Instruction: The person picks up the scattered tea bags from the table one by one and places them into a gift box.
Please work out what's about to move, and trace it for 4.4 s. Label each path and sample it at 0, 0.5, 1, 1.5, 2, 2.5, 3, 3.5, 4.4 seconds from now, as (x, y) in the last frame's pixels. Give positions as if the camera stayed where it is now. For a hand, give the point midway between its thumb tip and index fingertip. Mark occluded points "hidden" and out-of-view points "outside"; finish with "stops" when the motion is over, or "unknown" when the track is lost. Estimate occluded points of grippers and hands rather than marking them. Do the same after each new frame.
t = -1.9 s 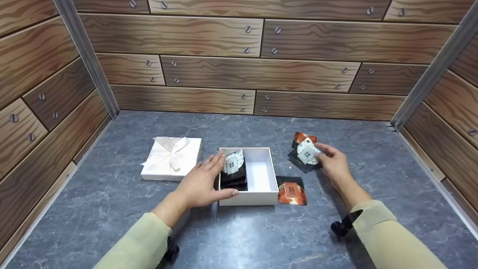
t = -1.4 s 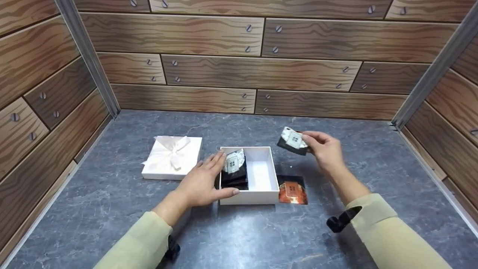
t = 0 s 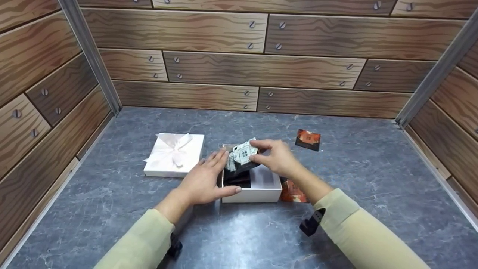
pale green and black tea bag: (246, 155) (239, 160) stops
right hand: (256, 154) (250, 159) (247, 162) (246, 159) (268, 141) (302, 155) (304, 176) (302, 184) (303, 186)

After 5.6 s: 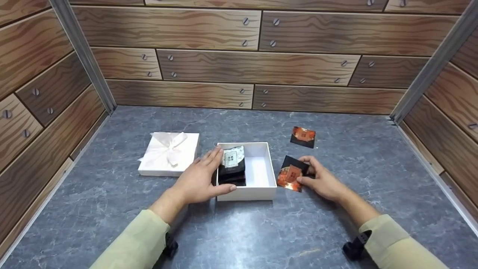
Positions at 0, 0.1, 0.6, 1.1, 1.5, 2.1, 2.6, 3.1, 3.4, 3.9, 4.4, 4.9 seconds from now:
orange and black tea bag: (293, 173) (293, 173) (294, 170) (299, 163) (293, 148) (265, 144) (247, 151) (239, 155) (237, 157) (234, 159) stops
right hand: (303, 172) (303, 170) (306, 170) (311, 160) (305, 148) (278, 145) (260, 151) (251, 155) (248, 157) (246, 158) (241, 159) (240, 157)

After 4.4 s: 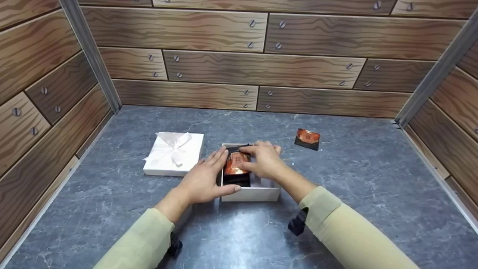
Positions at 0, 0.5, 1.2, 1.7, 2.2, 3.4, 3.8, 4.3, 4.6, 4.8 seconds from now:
orange and black tea bag: (307, 139) (307, 139) (307, 139) (307, 139) (307, 139) (307, 137) (309, 137) (311, 139) (313, 144) (312, 147)
right hand: (245, 160) (245, 158) (301, 131) (322, 133) (321, 137) (317, 140) (318, 141) (319, 142) (319, 146) (318, 148)

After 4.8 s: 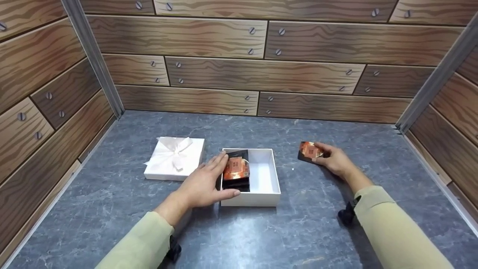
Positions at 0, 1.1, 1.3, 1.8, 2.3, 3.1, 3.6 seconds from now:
orange and black tea bag: (311, 152) (302, 150) (291, 148) (267, 151) (250, 160) (243, 164) (239, 163)
right hand: (319, 154) (312, 151) (301, 150) (277, 152) (260, 160) (252, 164) (248, 163)

